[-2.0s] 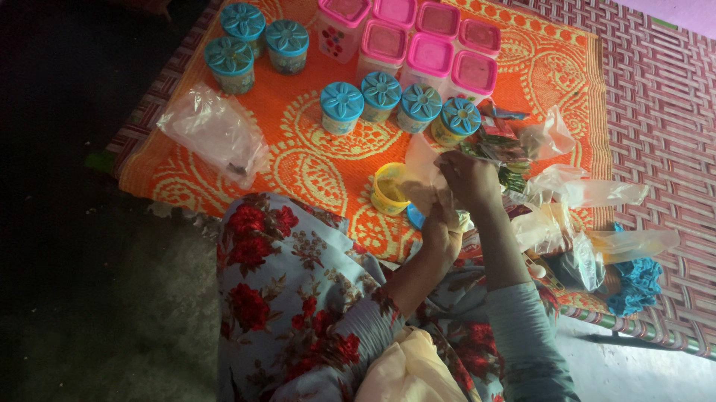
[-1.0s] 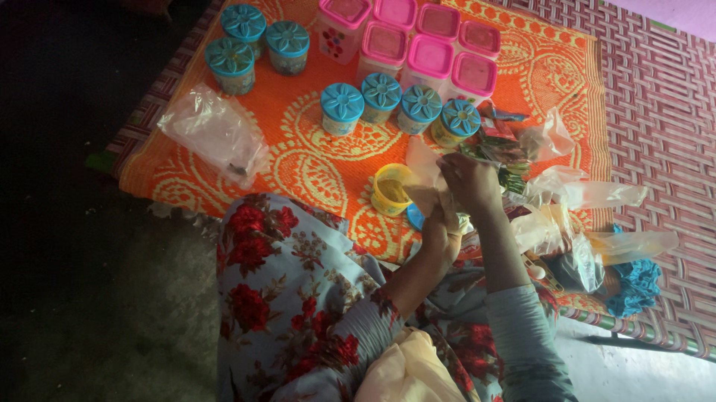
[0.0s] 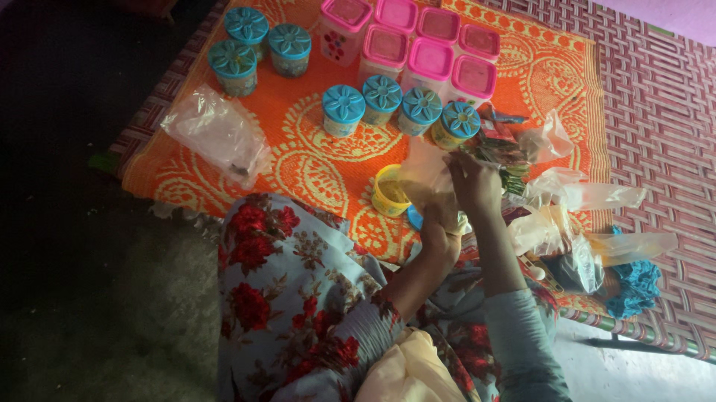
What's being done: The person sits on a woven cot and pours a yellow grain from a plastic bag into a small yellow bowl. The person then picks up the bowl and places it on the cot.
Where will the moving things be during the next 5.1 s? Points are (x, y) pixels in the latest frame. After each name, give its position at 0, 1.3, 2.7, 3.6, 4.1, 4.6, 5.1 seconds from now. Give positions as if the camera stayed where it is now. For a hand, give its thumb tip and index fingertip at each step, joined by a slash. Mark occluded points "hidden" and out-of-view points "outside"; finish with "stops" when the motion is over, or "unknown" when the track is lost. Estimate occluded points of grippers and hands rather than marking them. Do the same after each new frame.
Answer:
clear plastic bag of yellow grain: (430, 182) (428, 197) (434, 194) (442, 195) (444, 194) (440, 194) (447, 186)
left hand: (434, 199)/(440, 195) (420, 230)/(425, 228) (433, 178)/(433, 174) (444, 169)/(441, 168) (441, 166)/(439, 164) (417, 172)/(417, 152) (417, 157)/(412, 153)
right hand: (448, 160)/(452, 153) (452, 178)/(447, 172) (449, 203)/(443, 205) (476, 200)/(452, 186) (477, 202)/(471, 194) (479, 202)/(461, 191) (459, 207)/(464, 195)

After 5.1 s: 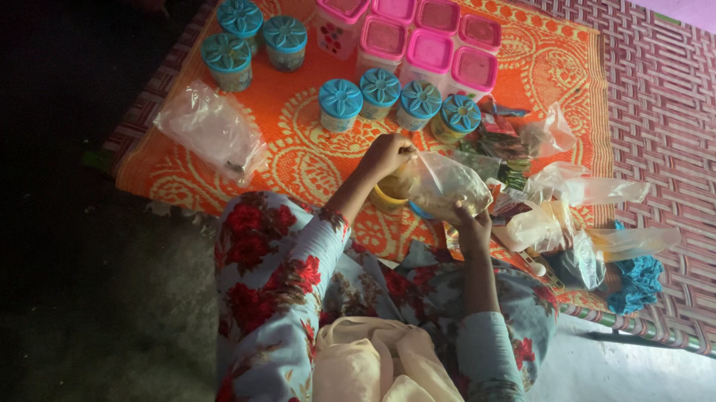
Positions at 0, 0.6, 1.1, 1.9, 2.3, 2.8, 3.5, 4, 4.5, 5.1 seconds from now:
clear plastic bag of yellow grain: (447, 185) (454, 177) (448, 182) (449, 171) stops
left hand: (417, 157)/(412, 152) (412, 146)/(414, 143) (416, 160)/(413, 144) (414, 139)/(413, 127) (413, 136)/(410, 125) (407, 131)/(408, 124) (399, 136)/(395, 126) stops
right hand: (460, 206)/(465, 194) (470, 189)/(477, 178) (462, 194)/(468, 185) (469, 188)/(477, 177) (467, 185)/(475, 174) stops

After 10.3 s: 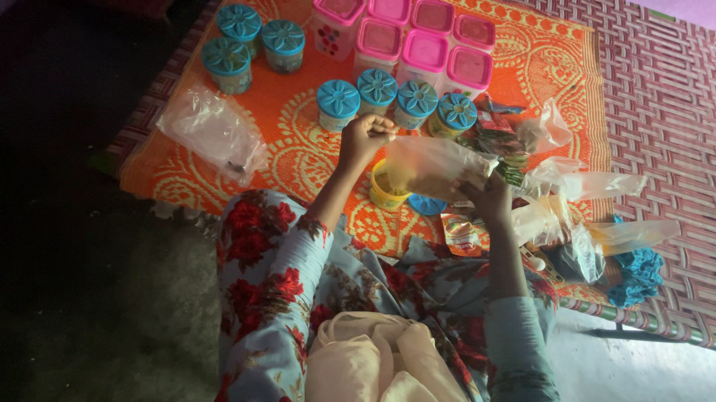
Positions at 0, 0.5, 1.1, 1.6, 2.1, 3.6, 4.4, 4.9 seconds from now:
left hand: (392, 137)/(389, 127) (391, 136)/(387, 126) (390, 136)/(387, 126) (386, 142)/(381, 128) (387, 140)/(382, 131) (419, 185)/(427, 181) (412, 185)/(424, 180) (411, 183)/(420, 178)

